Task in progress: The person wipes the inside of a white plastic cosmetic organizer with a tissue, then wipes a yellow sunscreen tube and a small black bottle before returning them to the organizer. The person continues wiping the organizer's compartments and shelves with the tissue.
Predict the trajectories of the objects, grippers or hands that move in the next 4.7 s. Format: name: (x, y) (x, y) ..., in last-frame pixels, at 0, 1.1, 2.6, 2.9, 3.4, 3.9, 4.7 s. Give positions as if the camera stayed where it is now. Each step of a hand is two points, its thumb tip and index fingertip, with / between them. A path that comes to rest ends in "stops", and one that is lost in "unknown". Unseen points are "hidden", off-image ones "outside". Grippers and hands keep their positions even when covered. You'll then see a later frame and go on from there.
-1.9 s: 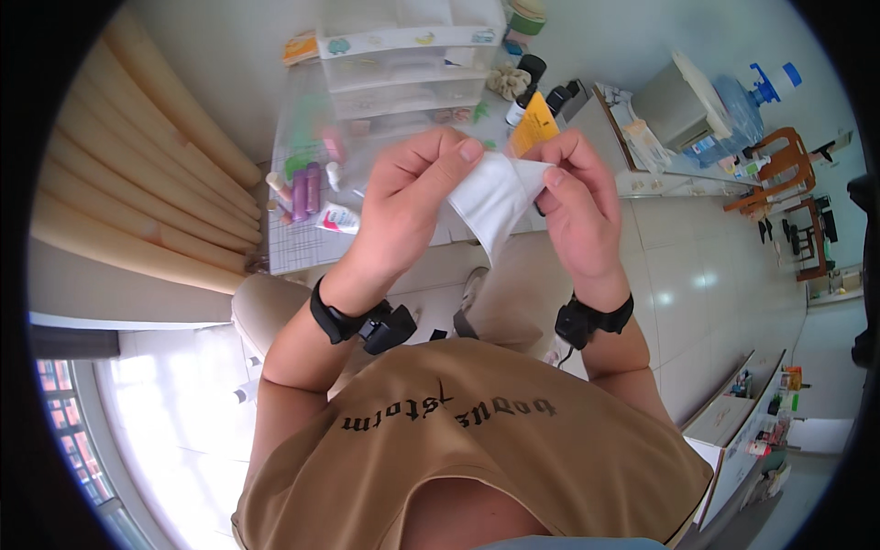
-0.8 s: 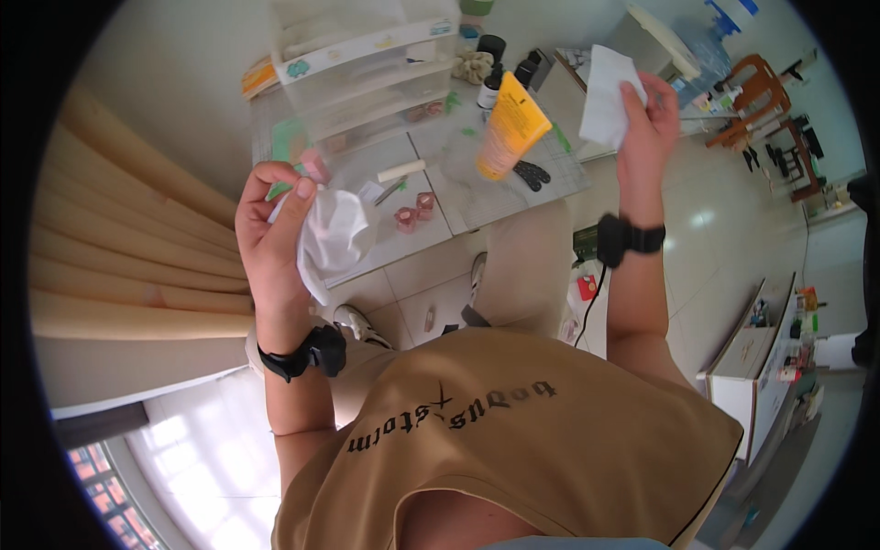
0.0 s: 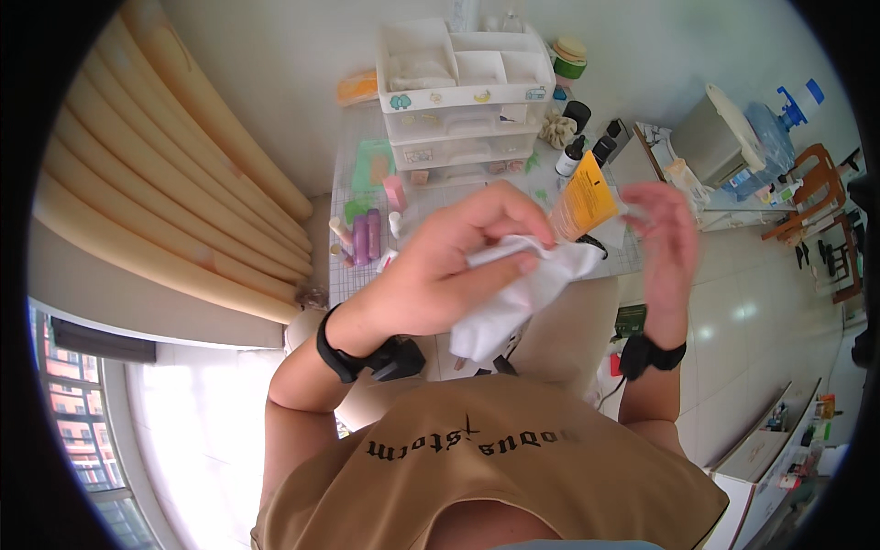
white wet wipe: (520, 291) (527, 286) (456, 137) (458, 136) (460, 139) (450, 132) (450, 131)
crumpled dirty tissue: (419, 71) (431, 52) (441, 66) (433, 79) (410, 84) (388, 89) (371, 39)
left hand: (526, 267)/(542, 236) (408, 66)/(410, 68) (425, 71)/(433, 73) (424, 89)/(448, 99) (379, 59)/(385, 63) (392, 79)/(376, 77) (347, 12)/(382, 26)
right hand: (637, 228)/(641, 188) (517, 304)/(510, 284) (466, 141)/(468, 121) (466, 139)/(469, 120) (469, 141)/(472, 119) (465, 148)/(467, 120) (465, 148)/(468, 128)

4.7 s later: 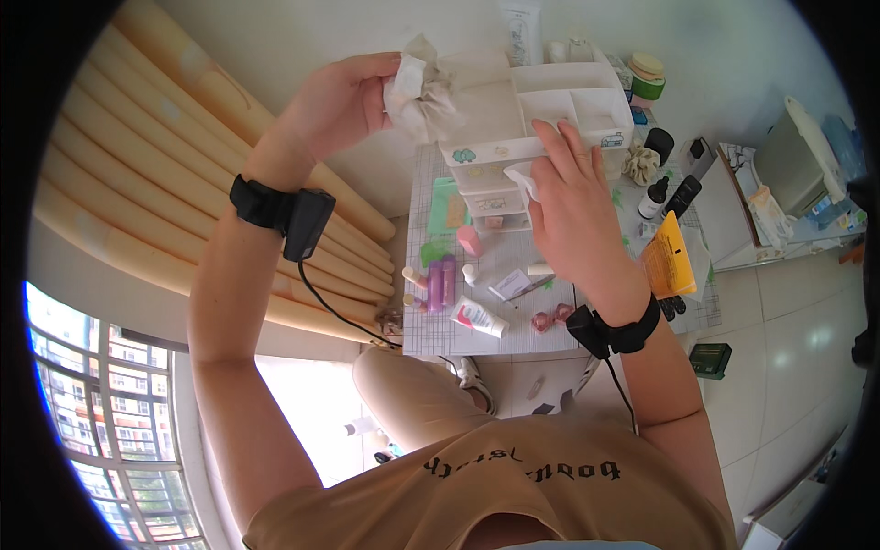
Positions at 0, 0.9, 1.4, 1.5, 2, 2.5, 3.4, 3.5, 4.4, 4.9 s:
white wet wipe: (523, 180) (669, 397) (748, 297) (751, 285) (648, 348) (511, 56) (476, 51) (456, 47) (459, 54) (464, 124)
crumpled dirty tissue: (419, 91) (686, 361) hidden hidden hidden hidden hidden hidden hidden hidden
left hand: (390, 56)/(433, 67) (658, 347)/(698, 350) (607, 362)/(638, 344) (612, 371)/(643, 334) (587, 338)/(593, 308) (493, 224)/(463, 147) (499, 226)/(466, 143) (500, 227)/(466, 142) (500, 231)/(468, 146) (504, 234)/(474, 149)
right hand: (540, 199)/(542, 178) (661, 364)/(689, 328) (750, 275)/(766, 268) (762, 268)/(770, 258) (680, 318)/(678, 297) (511, 84)/(499, 53) (462, 19)/(462, 20) (442, 26)/(440, 20) (462, 47)/(460, 45) (457, 109)/(453, 108)

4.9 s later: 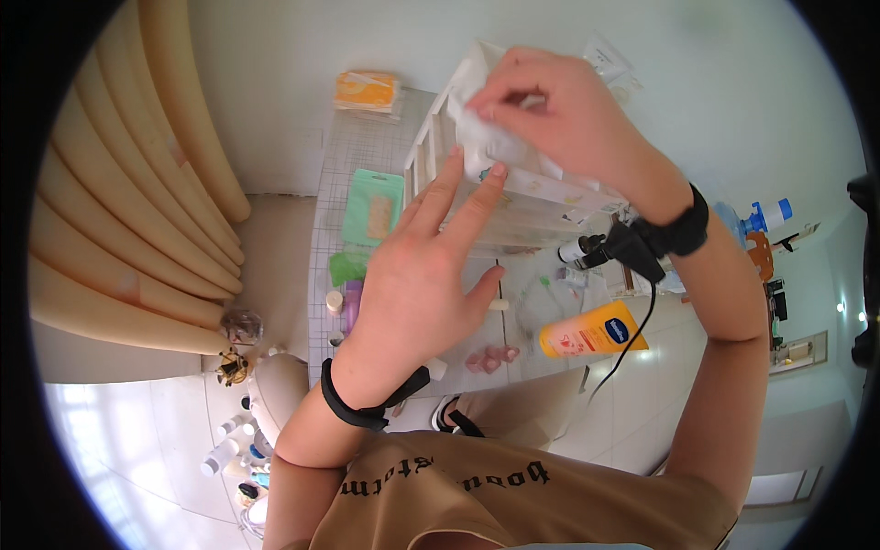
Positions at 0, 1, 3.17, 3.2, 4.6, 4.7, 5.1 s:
white wet wipe: (484, 131) hidden (514, 131) (514, 131) (468, 98) (471, 98) hidden
right hand: (487, 111)/(479, 106) (492, 115)/(471, 106) (514, 118)/(513, 137) (514, 114)/(510, 134) (482, 109)/(487, 111) (480, 112)/(485, 114) (479, 86)/(472, 82)

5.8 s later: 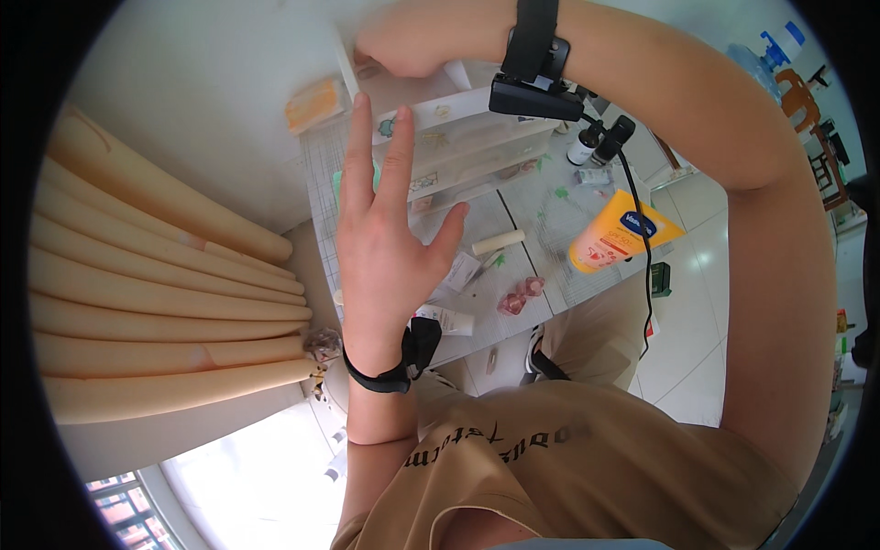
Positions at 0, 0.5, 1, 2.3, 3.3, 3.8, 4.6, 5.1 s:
white wet wipe: hidden hidden (404, 90) hidden hidden hidden (432, 151) (551, 224)
left hand: (445, 206)/(413, 107) (452, 207)/(413, 110) (457, 210)/(413, 105) (464, 191)/(422, 109) (467, 192)/(421, 109) (468, 191)/(423, 111) (392, 179)/(397, 153) (444, 223)/(454, 194)
right hand: (388, 65)/(382, 66) (407, 88)/(404, 91) (425, 97)/(404, 118) (458, 28)/(454, 23) (428, 31)/(419, 33) (453, 55)/(443, 54) (533, 30)/(509, 73) (629, 157)/(581, 162)

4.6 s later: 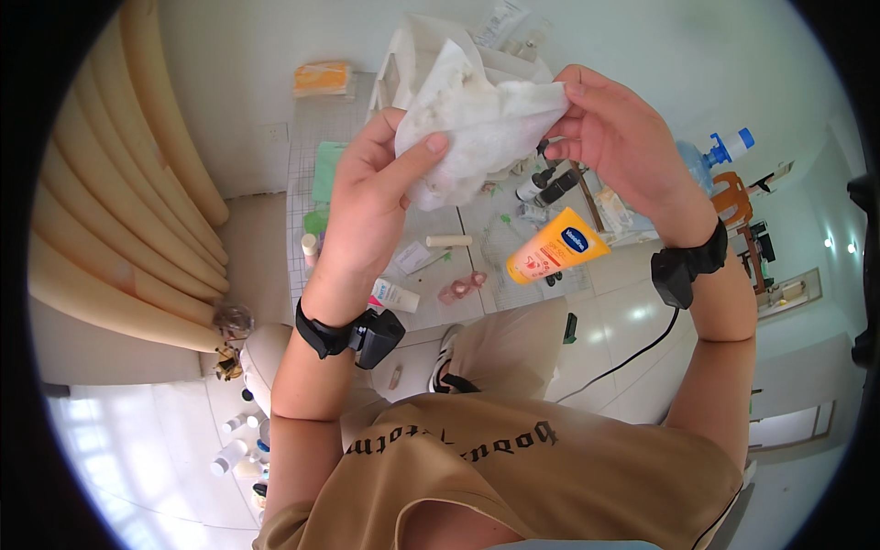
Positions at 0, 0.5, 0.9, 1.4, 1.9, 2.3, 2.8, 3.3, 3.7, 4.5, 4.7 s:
white wet wipe: (470, 126) (529, 203) (582, 171) (511, 89) (478, 97) (472, 95) (466, 94) (476, 97) (484, 99) (520, 92) (528, 90)
left hand: (435, 134)/(437, 121) (447, 186)/(467, 164) (532, 204)/(564, 174) (439, 124)/(444, 64) (437, 136)/(434, 55) (438, 137)/(414, 49) (432, 134)/(418, 56) (438, 132)/(419, 56) (436, 128)/(420, 53) (437, 128)/(414, 61) (434, 128)/(414, 60)
right hand: (566, 79)/(537, 98) (589, 174)/(562, 164) (579, 169)/(577, 152) (507, 86)/(500, 76) (507, 111)/(506, 107) (483, 98)/(488, 95) (477, 91)/(485, 95) (479, 98)/(481, 93) (495, 104)/(498, 101) (505, 125)/(505, 115) (534, 112)/(536, 94)

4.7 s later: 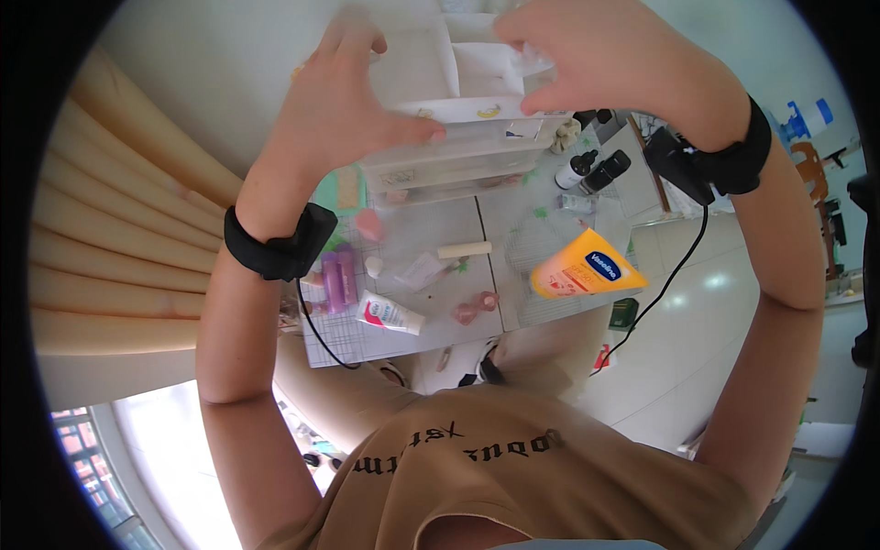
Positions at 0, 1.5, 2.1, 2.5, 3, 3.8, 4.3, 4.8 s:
white wet wipe: (531, 60) (563, 44) (566, 40) (569, 38) (553, 49) (526, 69) (517, 69) (509, 47)
left hand: (420, 127)/(376, 50) (422, 124)/(376, 58) (420, 121)/(375, 55) (422, 122)/(375, 57) (416, 125)/(372, 57) (388, 137)/(361, 66) (395, 136)/(370, 64) (400, 131)/(371, 64)
right hand: (543, 91)/(545, 64) (592, 49)/(592, 44) (590, 110)/(587, 98) (585, 50)/(583, 45) (586, 108)/(587, 100) (548, 67)/(557, 67) (524, 70)/(519, 45) (518, 55)/(525, 48)

